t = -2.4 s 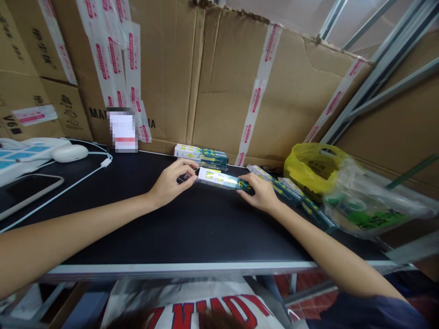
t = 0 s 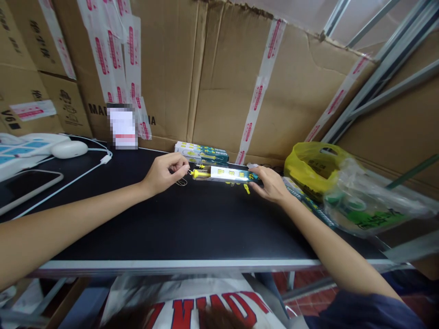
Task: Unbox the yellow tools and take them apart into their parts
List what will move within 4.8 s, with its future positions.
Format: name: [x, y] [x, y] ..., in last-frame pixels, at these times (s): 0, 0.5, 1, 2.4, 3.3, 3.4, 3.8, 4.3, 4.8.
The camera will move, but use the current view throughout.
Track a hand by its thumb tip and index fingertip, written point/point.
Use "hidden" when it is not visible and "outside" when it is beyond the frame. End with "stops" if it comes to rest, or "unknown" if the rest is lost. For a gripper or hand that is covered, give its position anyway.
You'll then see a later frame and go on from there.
white and green product box: [233, 175] [229, 180] [241, 168] [267, 181] stops
yellow and clear syringe-like tool: [202, 174] [194, 182] [200, 165] [210, 173] [212, 180] [212, 181] [209, 191] [204, 199] [205, 197]
small yellow nozzle tip: hidden hidden hidden [237, 182] [237, 190] [237, 192] [241, 194] [234, 204] [231, 198]
metal wire clip: hidden hidden hidden hidden hidden hidden [221, 187] [213, 200] [212, 198]
yellow flanged end cap: hidden hidden hidden [230, 180] [231, 187] [230, 190] [232, 192] [225, 202] [223, 198]
left hand: [187, 167]/[177, 174] [197, 188]/[194, 183] [192, 166]/[193, 162] [194, 171]/[196, 168] [197, 176]/[199, 174] [197, 176]/[199, 174] [200, 197]/[206, 189] [209, 205]/[218, 192] [205, 203]/[214, 193]
right hand: [250, 183]/[248, 171] [246, 186]/[244, 175] [255, 176]/[254, 166] [265, 181]/[273, 178] [234, 193]/[231, 187] [233, 195]/[232, 191] [231, 198]/[233, 193] [225, 209]/[225, 204] [230, 203]/[231, 197]

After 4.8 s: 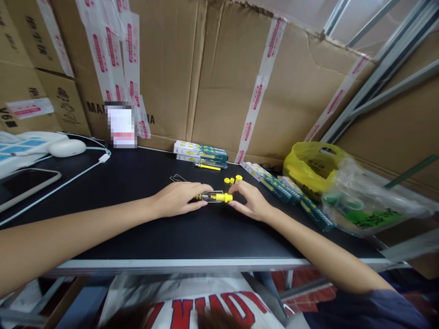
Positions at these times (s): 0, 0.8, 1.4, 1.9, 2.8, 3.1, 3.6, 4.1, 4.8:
left hand: [204, 203]/[213, 192] [202, 201]/[216, 190] [201, 201]/[216, 191] [199, 192]/[219, 186] [201, 201]/[215, 189] stops

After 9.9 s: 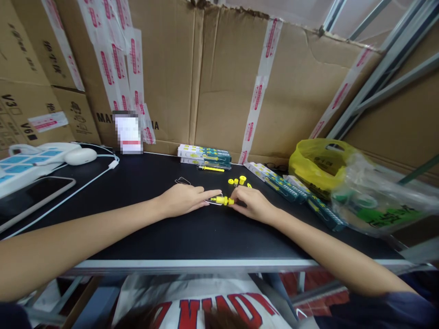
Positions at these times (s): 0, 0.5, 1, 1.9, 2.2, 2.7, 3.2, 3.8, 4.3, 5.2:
yellow and clear syringe-like tool: [211, 199] [210, 199] [211, 197] [211, 198] [210, 198] [211, 198] [210, 200] [211, 196] [210, 190] [212, 191]
small yellow nozzle tip: [231, 201] [230, 201] [235, 193] [243, 187] stops
yellow flanged end cap: [222, 200] [221, 200] [222, 197] [222, 198] [221, 199] [222, 199] [222, 201] [222, 195] [219, 186] [220, 189]
left hand: [206, 203]/[219, 192] [206, 203]/[218, 191] [206, 201]/[218, 188] [206, 201]/[218, 190] [206, 202]/[218, 190] [207, 202]/[219, 190] [205, 203]/[218, 190] [207, 199]/[213, 191] [204, 194]/[215, 184] [202, 196]/[216, 187]
right hand: [232, 204]/[235, 205] [231, 202]/[233, 203] [236, 194]/[237, 194] [244, 187]/[245, 187] [246, 186]/[247, 185] [240, 189]/[243, 186] [225, 210]/[225, 200] [228, 202]/[231, 196] [218, 199]/[214, 196] [221, 201]/[221, 202]

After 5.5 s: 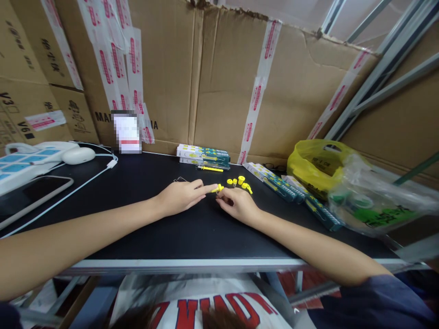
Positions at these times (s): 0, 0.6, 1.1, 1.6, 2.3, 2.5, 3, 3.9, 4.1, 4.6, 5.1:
yellow and clear syringe-like tool: [211, 191] [210, 195] [209, 194] [210, 197] [208, 198] [208, 207] [198, 211] [202, 206] [202, 206] [200, 203] [199, 199]
metal wire clip: [218, 197] [223, 205] [223, 204] [222, 206] [219, 207] [218, 202] [216, 194] [189, 178] [185, 175] [182, 179] [182, 179]
yellow flanged end cap: [219, 188] [221, 193] [221, 193] [220, 196] [214, 197] [216, 209] [225, 215] [219, 205] [219, 205] [218, 203] [218, 200]
left hand: [202, 195]/[215, 186] [205, 200]/[218, 187] [206, 200]/[211, 191] [210, 202]/[214, 193] [209, 202]/[203, 198] [216, 216]/[211, 211] [219, 220]/[213, 213] [210, 208]/[214, 203] [211, 208]/[213, 204] [207, 206]/[208, 202] [206, 203]/[208, 200]
right hand: [218, 200]/[221, 203] [222, 196]/[220, 192] [222, 195]/[220, 194] [222, 198]/[218, 196] [219, 197]/[210, 197] [222, 195]/[210, 197] [218, 192]/[213, 187] [194, 178]/[189, 172] [187, 174]/[184, 170] [193, 177]/[192, 176] [221, 208]/[219, 196]

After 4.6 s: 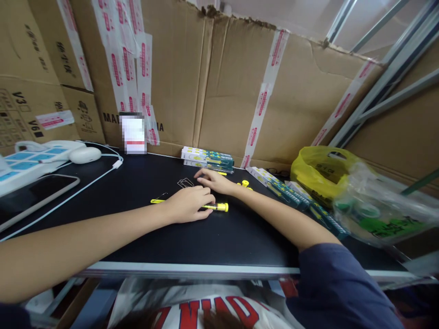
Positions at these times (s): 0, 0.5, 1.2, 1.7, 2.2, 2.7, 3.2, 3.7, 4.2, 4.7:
yellow flanged end cap: [223, 207] [223, 205] [230, 204] [258, 182] [254, 188] stops
left hand: [210, 210]/[211, 206] [209, 207]/[211, 203] [209, 208]/[210, 204] [210, 207]/[210, 204] [207, 207]/[208, 203] [205, 205]/[206, 202] [197, 204]/[197, 203] [196, 190]/[198, 189] [202, 208]/[204, 200] [200, 205]/[200, 201]
right hand: [197, 180]/[195, 179] [224, 213]/[222, 200] [231, 211]/[232, 203] [258, 185]/[258, 181] [250, 184]/[253, 179] [226, 208]/[226, 205] [224, 209]/[226, 206] [224, 209]/[226, 206] [218, 212]/[218, 198] [223, 209]/[226, 204]

